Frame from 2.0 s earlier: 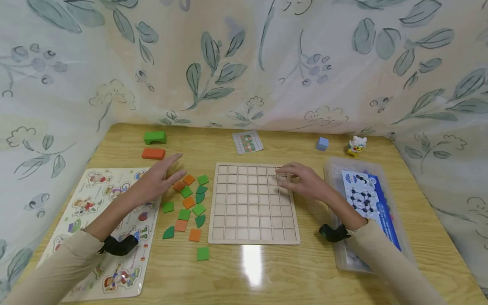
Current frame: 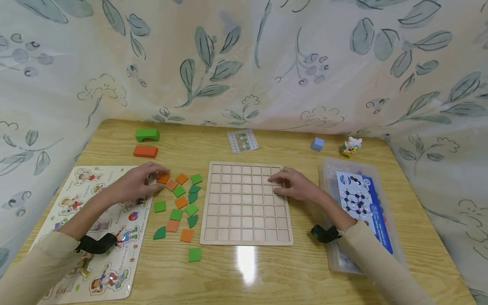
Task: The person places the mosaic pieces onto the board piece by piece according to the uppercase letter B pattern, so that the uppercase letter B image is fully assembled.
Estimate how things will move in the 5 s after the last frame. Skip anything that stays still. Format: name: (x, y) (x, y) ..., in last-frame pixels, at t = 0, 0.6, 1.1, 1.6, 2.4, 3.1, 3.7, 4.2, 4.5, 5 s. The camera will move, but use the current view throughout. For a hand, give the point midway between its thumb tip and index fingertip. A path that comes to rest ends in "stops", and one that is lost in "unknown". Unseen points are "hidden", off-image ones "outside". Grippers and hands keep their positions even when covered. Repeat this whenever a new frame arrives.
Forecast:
orange square tile: (163, 179) (162, 179) (163, 179) (197, 172) (235, 178) stops
left hand: (166, 180) (166, 180) (166, 181) (201, 173) (241, 179) (241, 178) (213, 187) (167, 199) (165, 204) (165, 204)

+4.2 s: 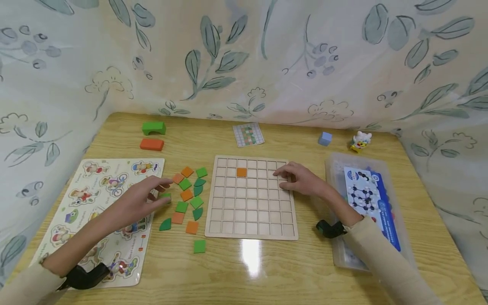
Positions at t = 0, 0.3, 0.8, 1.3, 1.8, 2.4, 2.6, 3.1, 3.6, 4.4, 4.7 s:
green square tile: (165, 197) (165, 197) (165, 197) (166, 198) (166, 198) (166, 199) (165, 198) (166, 198) (166, 195) (246, 172) (255, 173)
left hand: (172, 192) (171, 197) (171, 198) (170, 202) (170, 202) (170, 203) (170, 203) (169, 202) (170, 199) (250, 175) (259, 174)

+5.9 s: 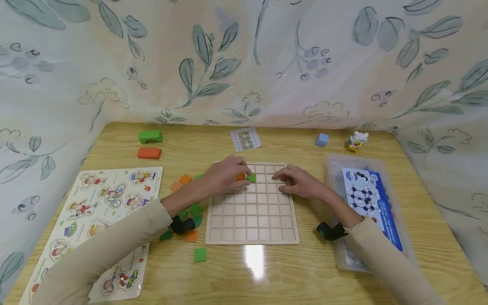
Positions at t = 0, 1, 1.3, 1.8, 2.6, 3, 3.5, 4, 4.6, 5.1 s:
dark green quarter-circle tile: (199, 189) (199, 189) (199, 189) (199, 189) (198, 191) (198, 191) (200, 191) (199, 192) (198, 192) (218, 183)
left hand: (252, 183) (206, 183) (174, 195) (185, 198) (200, 192) (201, 191) (202, 194) (201, 196) (202, 196) (223, 188)

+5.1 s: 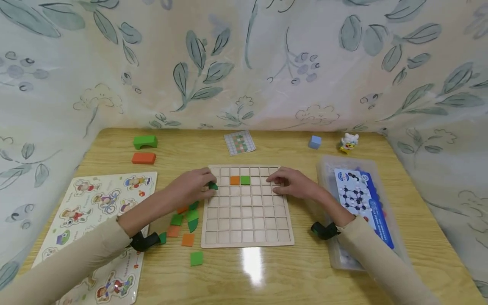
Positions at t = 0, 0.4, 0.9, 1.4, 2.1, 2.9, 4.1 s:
dark green quarter-circle tile: (213, 186) (249, 178) (257, 178) stops
left hand: (217, 191) (252, 181) (261, 182) (259, 184) (259, 184) (199, 184) (179, 198)

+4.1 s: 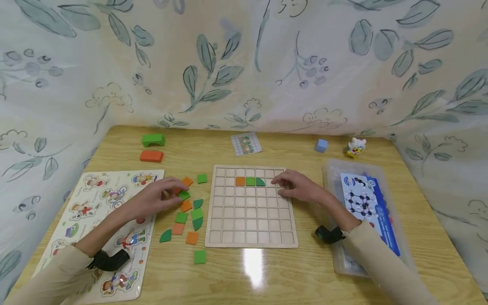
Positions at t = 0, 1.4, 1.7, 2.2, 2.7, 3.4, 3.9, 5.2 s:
green square tile: (184, 196) (186, 184) (203, 184) (237, 191) stops
left hand: (185, 196) (189, 187) (208, 187) (241, 194) (244, 194) (244, 194) (238, 197) (176, 188)

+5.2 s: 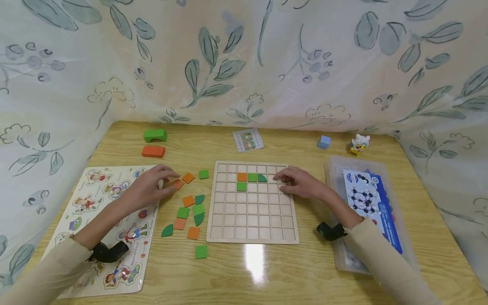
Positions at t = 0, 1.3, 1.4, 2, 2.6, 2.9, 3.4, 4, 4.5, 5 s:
red-orange square tile: (177, 184) (178, 183) (178, 183) (205, 178) (264, 187) stops
left hand: (178, 184) (183, 185) (182, 185) (211, 182) (269, 191) stops

